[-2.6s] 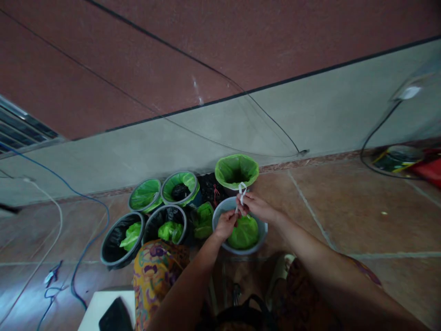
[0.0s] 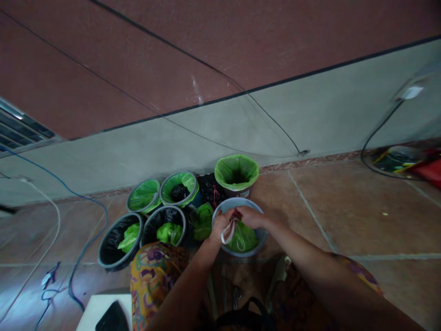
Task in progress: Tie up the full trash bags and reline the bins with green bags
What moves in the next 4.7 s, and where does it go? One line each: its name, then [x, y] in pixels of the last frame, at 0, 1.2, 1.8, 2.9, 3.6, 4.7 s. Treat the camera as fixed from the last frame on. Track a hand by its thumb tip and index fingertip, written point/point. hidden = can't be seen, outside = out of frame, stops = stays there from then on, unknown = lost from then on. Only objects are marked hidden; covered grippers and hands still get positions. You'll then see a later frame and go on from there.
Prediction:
right hand: [239, 219]/[233, 219] [254, 192]/[251, 186] [240, 217]/[239, 222] [234, 215]/[227, 216] [235, 218]/[234, 221] [237, 217]/[234, 219]

